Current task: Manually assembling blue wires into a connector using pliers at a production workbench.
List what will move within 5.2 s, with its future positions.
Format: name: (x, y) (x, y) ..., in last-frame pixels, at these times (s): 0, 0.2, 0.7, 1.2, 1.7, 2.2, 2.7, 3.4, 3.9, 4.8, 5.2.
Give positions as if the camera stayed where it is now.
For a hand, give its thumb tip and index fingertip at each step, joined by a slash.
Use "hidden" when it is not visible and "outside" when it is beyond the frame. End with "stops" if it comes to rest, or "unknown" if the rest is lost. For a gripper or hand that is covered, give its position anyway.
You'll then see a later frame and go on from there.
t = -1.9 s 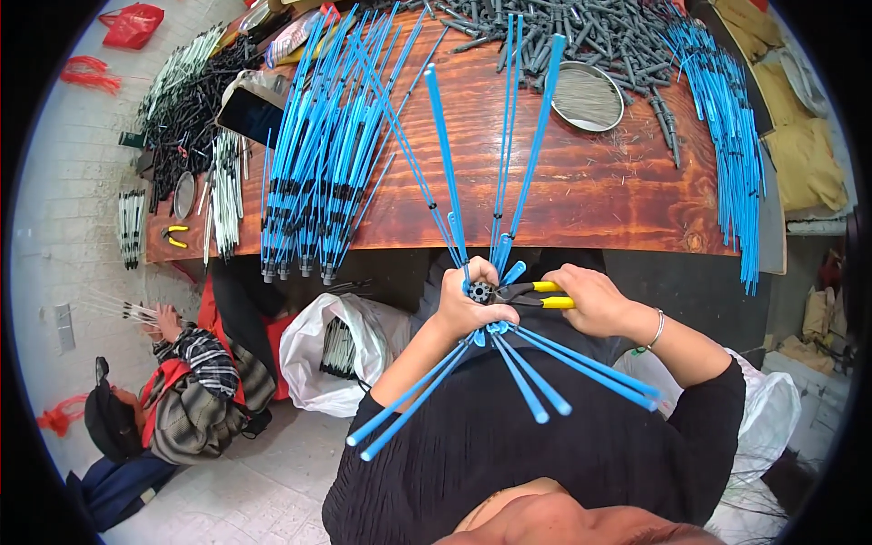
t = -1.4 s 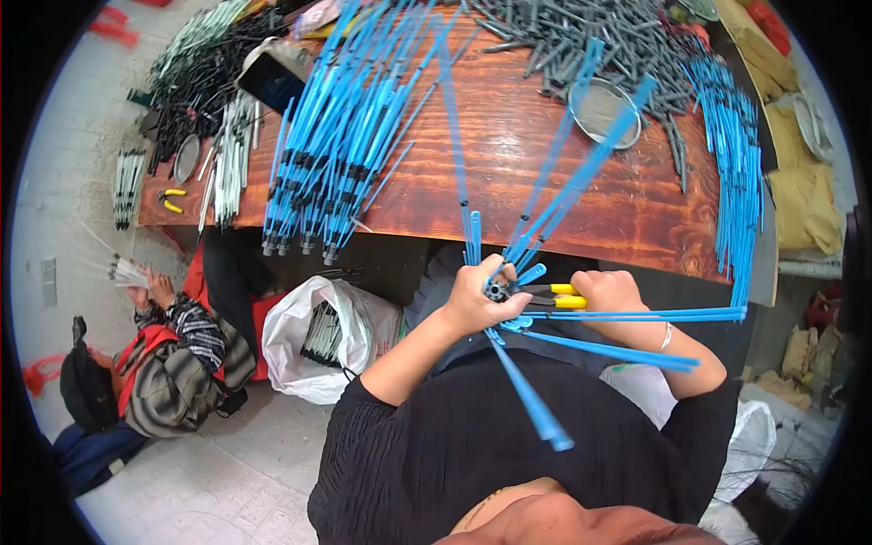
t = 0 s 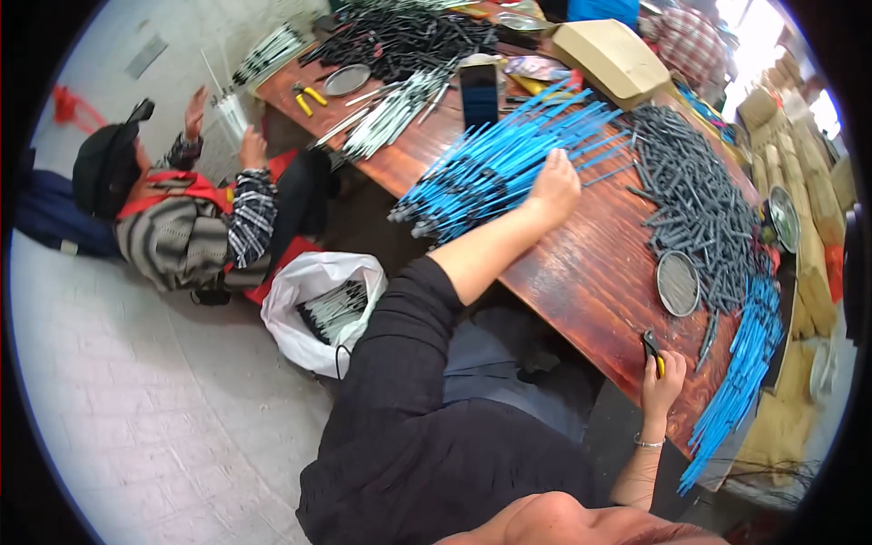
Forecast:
bundle of blue ribs with black joints: hidden hidden hidden hidden hidden (777, 344) (718, 301) (707, 286) (745, 331) (750, 315) (756, 333)
left hand: (572, 186)/(569, 172) (596, 234)/(598, 214) (556, 459)/(570, 420) (712, 436)/(719, 428) (686, 349)/(691, 350) (651, 352)/(656, 352) (728, 264)/(721, 242) (716, 251)/(713, 232) (747, 315)/(749, 319) (759, 284)/(758, 281) (769, 302)/(769, 297)
right hand: (653, 360)/(662, 354) (643, 370)/(650, 365) (624, 369)/(628, 366) (715, 361)/(715, 362) (767, 371)/(762, 376) (767, 379)/(761, 383) (724, 392)/(725, 392) (679, 391)/(684, 387) (771, 352)/(767, 356) (730, 377)/(732, 382) (776, 368)/(773, 371)

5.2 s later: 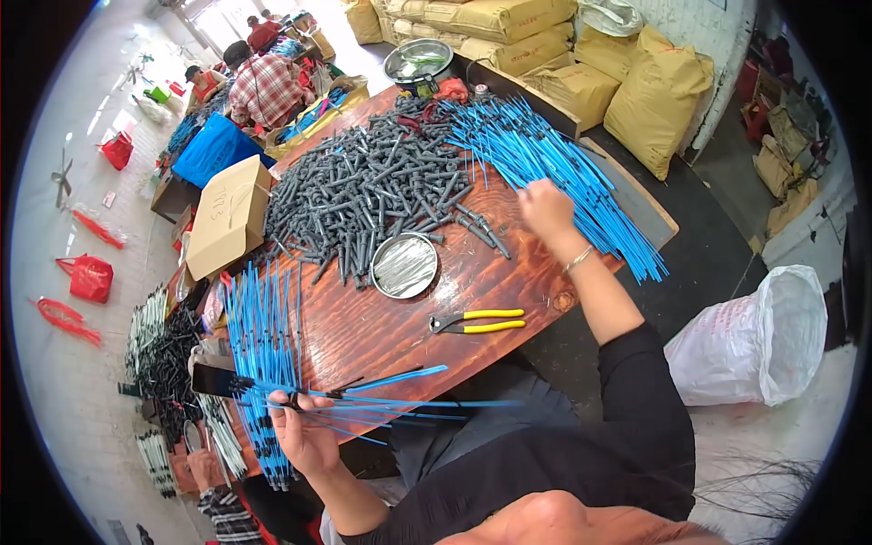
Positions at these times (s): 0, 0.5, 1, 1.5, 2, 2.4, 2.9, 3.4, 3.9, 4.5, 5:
bundle of blue ribs with black joints: (334, 405) (314, 407) (303, 398) (322, 404) (294, 415) (296, 411) (323, 412) (327, 410) (305, 429) (291, 430) (300, 457)
single blue rib: hidden (435, 207) (355, 379) hidden hidden hidden hidden hidden hidden hidden hidden
single blue rib: hidden hidden hidden hidden (375, 270) (342, 384) hidden hidden hidden hidden hidden
single blue rib: hidden hidden hidden hidden hidden hidden hidden (511, 156) (460, 180) (335, 399) hidden
left hand: (284, 409)/(284, 399) (288, 392)/(290, 384) (281, 391)/(283, 380) (305, 408)/(306, 396) (277, 391)/(276, 384) (272, 390)/(278, 389) (309, 415)/(309, 403) (308, 406)/(312, 397) (282, 420)/(284, 410) (280, 413)/(273, 404) (302, 466)/(298, 455)
right hand: (518, 207)/(523, 211) (495, 269)/(501, 270) (453, 377)/(457, 375) (529, 202)/(538, 204) (472, 306)/(475, 307) (445, 382)/(446, 379) (558, 172)/(561, 178) (547, 184)/(553, 188) (509, 211)/(516, 213) (430, 398)/(434, 398) (501, 198)/(511, 196)

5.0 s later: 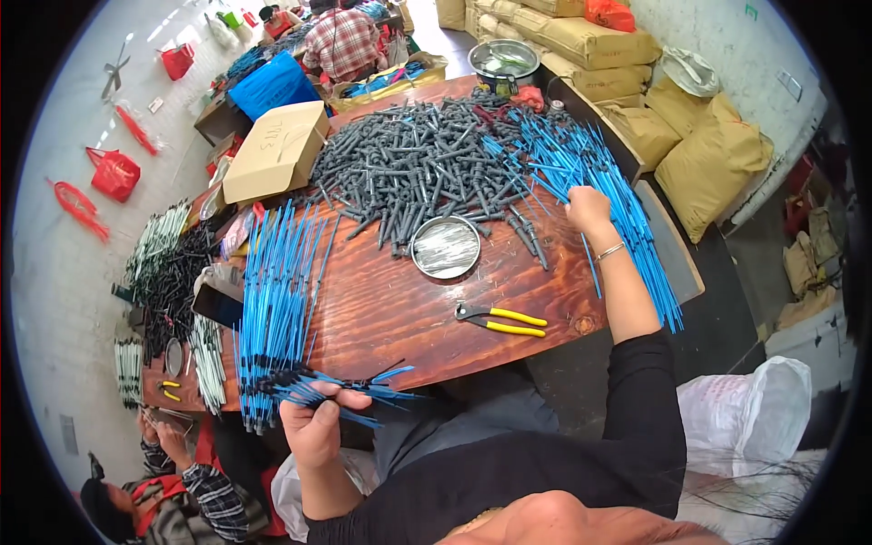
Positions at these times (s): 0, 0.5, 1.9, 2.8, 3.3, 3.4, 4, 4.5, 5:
bundle of blue ribs with black joints: (327, 392) hidden (296, 486) (396, 484) (370, 430) (367, 410) (363, 392) stops
right hand: (566, 198)/(575, 200) (580, 196)/(587, 197) (396, 462)/(377, 421) (428, 393)/(427, 388) (395, 277)/(397, 277) (389, 279)/(389, 277) (383, 388)/(365, 386) (380, 390)/(362, 388) (369, 392)/(354, 391)

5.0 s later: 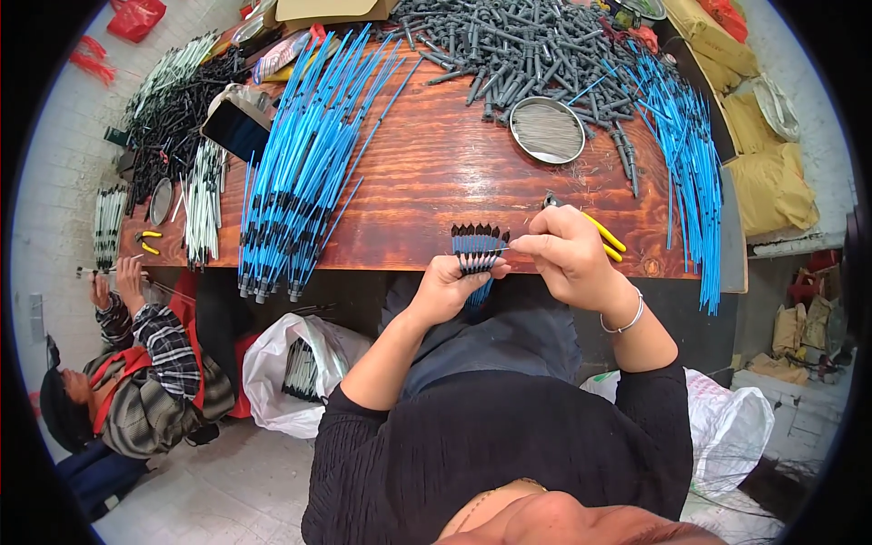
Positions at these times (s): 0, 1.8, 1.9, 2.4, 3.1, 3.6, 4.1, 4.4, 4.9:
bundle of blue ribs with black joints: (478, 255) (463, 254) (459, 254) (467, 299) (467, 256) stops
thin metal wire: (499, 249) hidden hidden (494, 301) (471, 251) stops
thin metal wire: hidden hidden hidden hidden (506, 214) (509, 229) (503, 224) (503, 223) (490, 224)
left hand: (489, 277)/(502, 264) (471, 283)/(478, 275) (476, 286)/(483, 278) (482, 311)/(493, 303) (441, 241)/(487, 257) (445, 239)/(490, 256) (448, 239)/(487, 255) (450, 240)/(488, 252) (440, 233)/(491, 250)
right hand: (537, 254)/(523, 246) (471, 269)/(451, 252) (477, 258)/(463, 239) (540, 143)/(546, 142) (537, 230)/(520, 211) (540, 244)/(524, 231) (538, 237)/(522, 227) (536, 240)/(533, 232) (520, 238)/(516, 230)

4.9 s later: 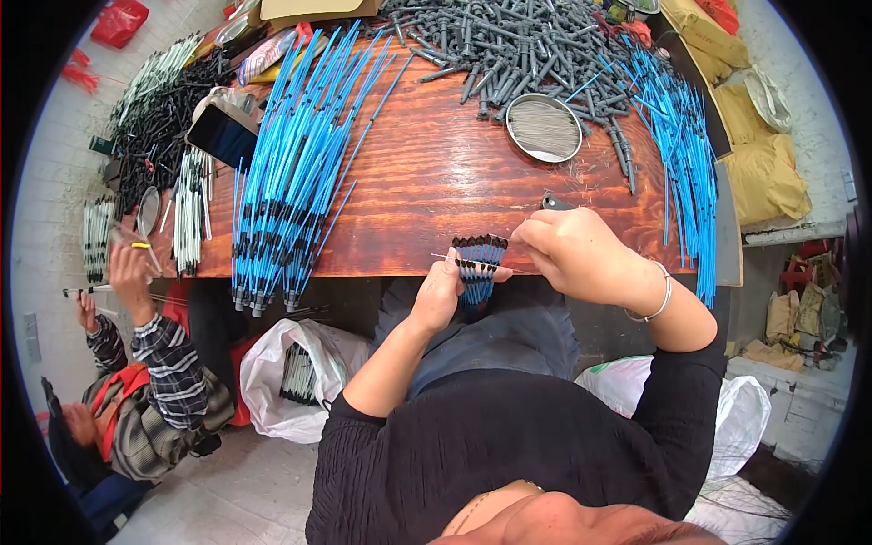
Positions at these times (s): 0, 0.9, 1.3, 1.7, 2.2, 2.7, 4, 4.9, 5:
bundle of blue ribs with black joints: (477, 266) (475, 268) (469, 266) (467, 266) (462, 269) (465, 271) (484, 376) (490, 285) (486, 278)
thin metal wire: (478, 263) (475, 266) (472, 265) (470, 263) (465, 266) (467, 269) (494, 456) (516, 316) (513, 293)
thin metal wire: (504, 241) (491, 241) (505, 235) (491, 236) (479, 240) (466, 243) (474, 471) (519, 287) (509, 266)
left hand: (448, 249)/(501, 263) (449, 254)/(495, 271) (449, 262)/(492, 270) (447, 264)/(491, 272) (432, 250)/(485, 272) (427, 246)/(490, 268) (523, 415)/(534, 400) (511, 322)/(523, 311) (510, 306)/(521, 295)
right hand: (535, 255)/(531, 247) (520, 245)/(515, 234) (552, 235)/(548, 228) (534, 236)/(529, 231) (521, 239)/(521, 233) (504, 241)/(505, 229) (524, 359)/(489, 280) (542, 225)/(530, 217) (569, 217)/(572, 206)

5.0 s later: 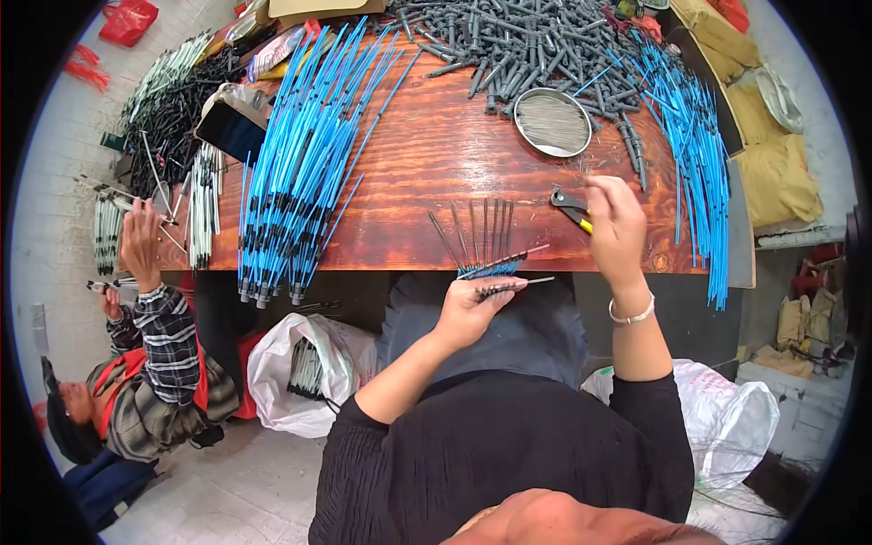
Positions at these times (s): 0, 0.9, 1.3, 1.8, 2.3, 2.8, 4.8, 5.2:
bundle of blue ribs with black joints: (488, 270) (474, 286) (481, 259) (485, 238) (493, 243) (496, 222) (490, 219) (489, 219)
thin metal wire: (515, 285) (503, 273) (498, 268) (508, 261) (509, 258) (502, 255) stops
thin metal wire: (511, 258) (507, 260) (505, 261) (504, 252) (503, 247) (500, 243) stops
left hand: (512, 298)/(523, 287) (503, 291)/(506, 265) (495, 288)/(500, 272) (498, 271)/(506, 256) (501, 264)/(512, 242) (505, 260)/(513, 221) (497, 252)/(507, 219) (494, 251)/(506, 219)
right hand: (570, 206)/(574, 195) (468, 261)/(499, 261) (508, 215)/(523, 216) (495, 212)/(481, 202) (488, 211)/(472, 198) (565, 112)/(566, 115) unknown

